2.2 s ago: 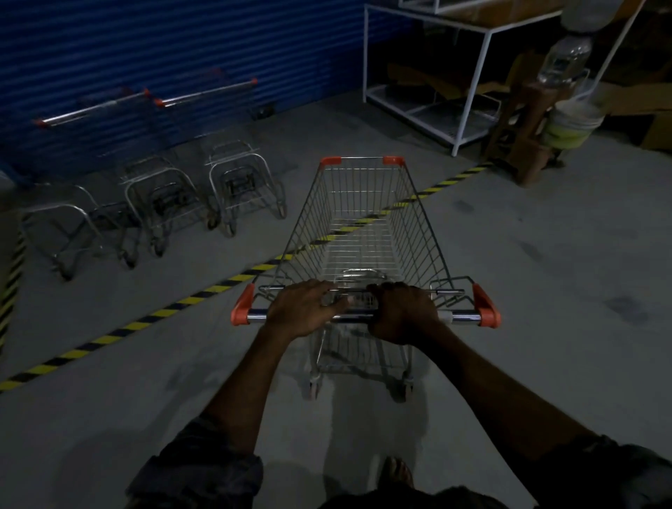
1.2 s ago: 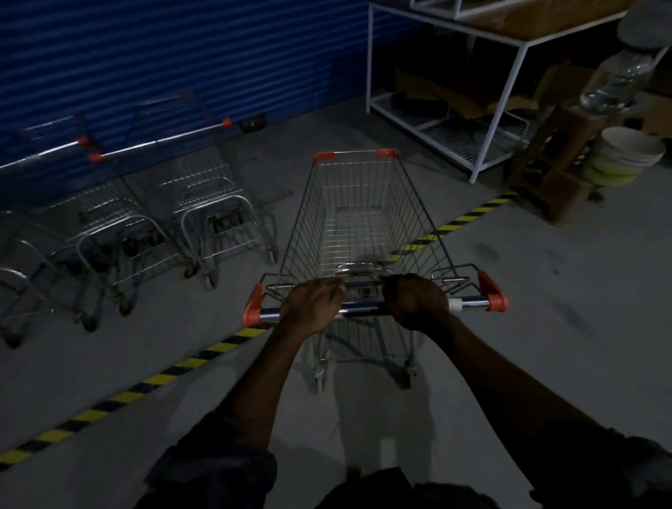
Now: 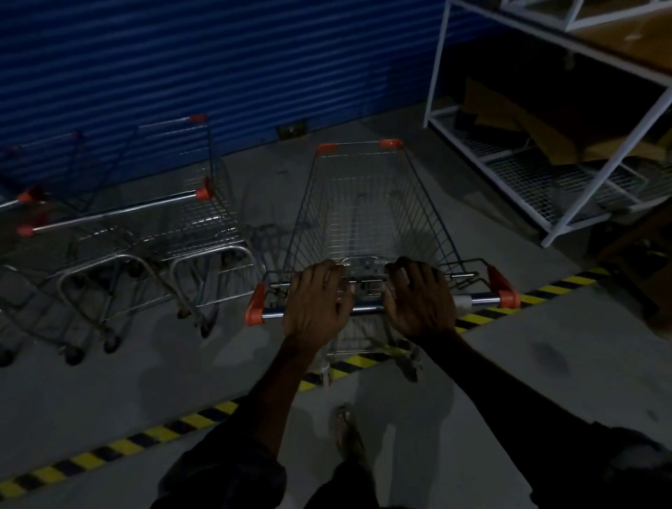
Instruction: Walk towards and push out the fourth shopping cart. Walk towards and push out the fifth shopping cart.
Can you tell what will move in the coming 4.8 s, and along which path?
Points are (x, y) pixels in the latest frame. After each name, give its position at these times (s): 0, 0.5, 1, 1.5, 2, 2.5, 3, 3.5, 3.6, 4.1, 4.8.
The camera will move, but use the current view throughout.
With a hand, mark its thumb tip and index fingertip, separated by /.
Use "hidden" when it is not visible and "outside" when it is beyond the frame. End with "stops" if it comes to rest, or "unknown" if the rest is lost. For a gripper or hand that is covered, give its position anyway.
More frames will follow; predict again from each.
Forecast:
wire shopping cart with two orange front corners: (368, 236) (351, 188) (337, 160) (311, 156) (296, 155) (290, 165) (285, 204) (285, 204) (285, 204) (285, 204) hidden
left hand: (345, 289)/(338, 269) (335, 216)/(322, 233) (327, 196)/(322, 194) (328, 169)/(319, 182) (302, 195)/(295, 173) (278, 221)/(268, 193) (213, 327)/(183, 306) outside outside outside outside
right hand: (388, 284)/(395, 267) (369, 206)/(378, 219) (356, 169)/(364, 181) (352, 156)/(357, 163) (331, 155)/(338, 163) (305, 177)/(313, 184) (268, 244)/(259, 224) (102, 443)/(89, 427) (73, 467)/(61, 451) outside outside

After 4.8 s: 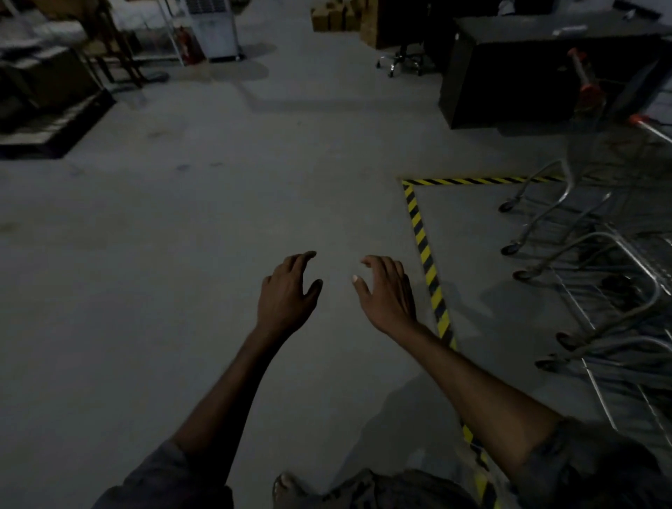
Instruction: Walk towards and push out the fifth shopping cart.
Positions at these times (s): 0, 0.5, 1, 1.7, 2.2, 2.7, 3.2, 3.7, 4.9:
left hand: (319, 280)/(310, 252) (159, 281)/(146, 256) (83, 279)/(66, 259) (10, 221)/outside outside outside outside outside outside
right hand: (357, 277)/(364, 264) (200, 265)/(208, 249) (121, 257)/(129, 243) (47, 195)/(49, 184) outside outside outside outside outside

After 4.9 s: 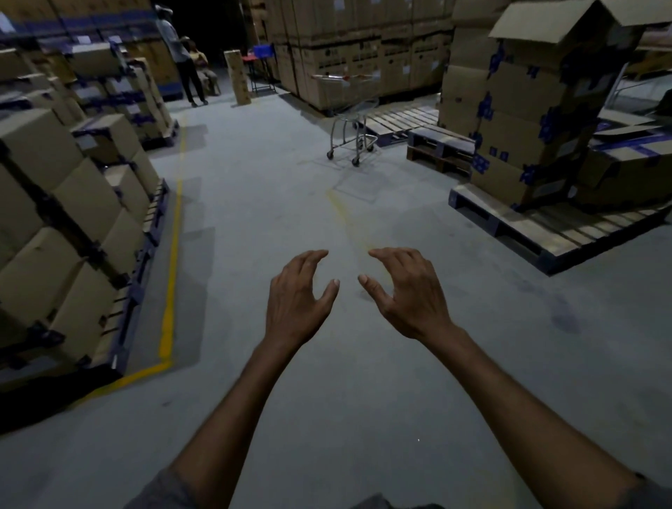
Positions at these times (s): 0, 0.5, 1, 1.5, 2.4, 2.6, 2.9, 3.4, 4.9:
left hand: (335, 279)/(325, 250) (352, 209)/(344, 188) (344, 156)/(337, 139) (337, 130)/(332, 114) (320, 97)/(316, 91) (317, 92)/(314, 86) (321, 87)/(318, 81) (320, 78)/(318, 69) (321, 69)/(322, 62)
right hand: (366, 272)/(375, 251) (372, 202)/(378, 190) (359, 151)/(365, 141) (349, 127)/(352, 124) (327, 94)/(330, 93) (324, 87)/(328, 83) (327, 84)/(330, 79) (327, 76)/(329, 70) (325, 72)/(327, 64)

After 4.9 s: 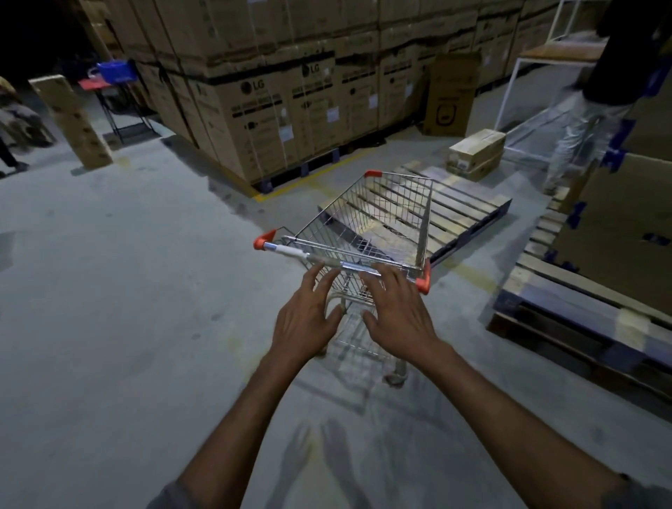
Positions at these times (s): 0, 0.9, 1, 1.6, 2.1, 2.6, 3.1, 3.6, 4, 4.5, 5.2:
wire shopping cart with one orange front corner: (362, 241) (354, 219) (353, 225) (353, 284) (331, 355) outside outside outside hidden hidden hidden
left hand: (343, 306)/(336, 268) (339, 275)/(346, 260) (336, 277)/(345, 265) (326, 363)/(329, 352) (274, 460)/(311, 407) outside outside outside outside unknown
right hand: (364, 313)/(364, 272) (355, 277)/(368, 275) (357, 283)/(369, 282) (368, 380)/(383, 374) (308, 498)/(333, 467) outside outside outside unknown

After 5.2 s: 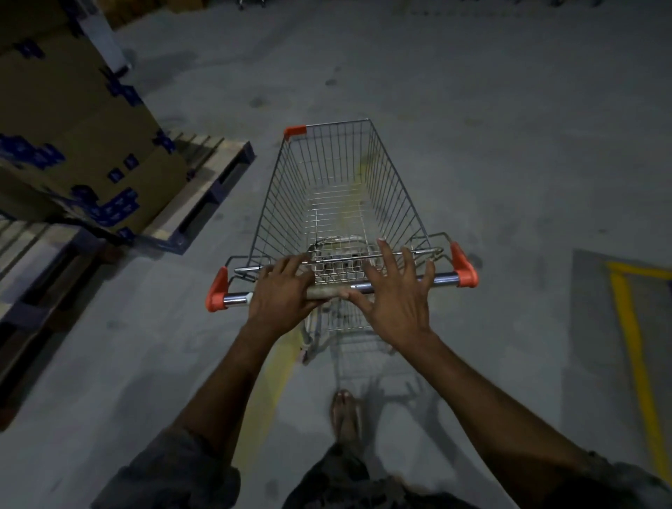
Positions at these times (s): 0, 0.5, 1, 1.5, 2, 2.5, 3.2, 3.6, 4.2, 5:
wire shopping cart with one orange front corner: (336, 212) (372, 150) (423, 98) (462, 66) (481, 32) (502, 3) outside outside outside outside
left hand: (326, 299)/(306, 286) (362, 215)/(358, 210) (404, 152)/(405, 132) (435, 115)/(440, 96) (461, 79)/(468, 64) (479, 47)/(476, 45) outside/(511, 6) outside outside outside
right hand: (346, 290)/(366, 266) (401, 217)/(404, 207) (424, 159)/(442, 130) (466, 119)/(473, 100) (491, 78)/(494, 74) (496, 28)/(506, 37) outside/(527, 7) outside outside outside

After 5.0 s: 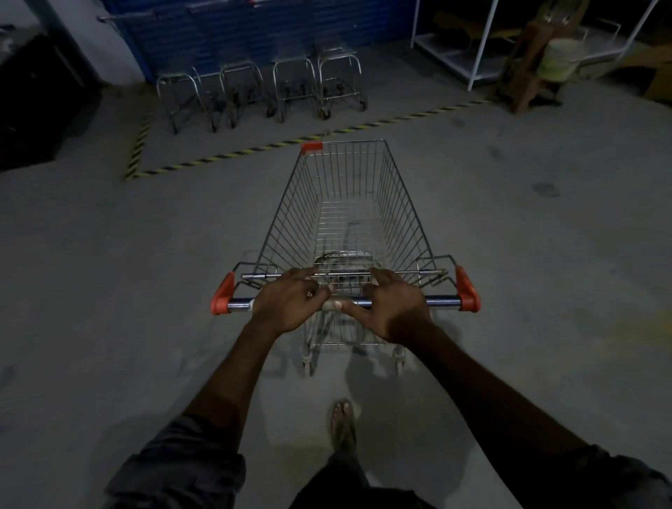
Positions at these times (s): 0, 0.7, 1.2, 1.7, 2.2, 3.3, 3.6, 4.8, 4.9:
wire shopping cart with one orange front corner: (344, 229) (352, 138) (375, 91) (380, 65) (376, 39) (395, 6) outside outside outside
left hand: (328, 288)/(319, 294) (332, 177)/(318, 186) (358, 122)/(345, 134) (371, 85)/(364, 96) (374, 60)/(368, 71) (382, 15)/(382, 23) (387, 8)/(387, 8) outside outside
right hand: (339, 304)/(365, 292) (342, 189)/(368, 191) (366, 130)/(385, 133) (383, 103)/(391, 103) (384, 72)/(389, 70) (391, 33)/(394, 26) (395, 22)/(401, 9) outside outside

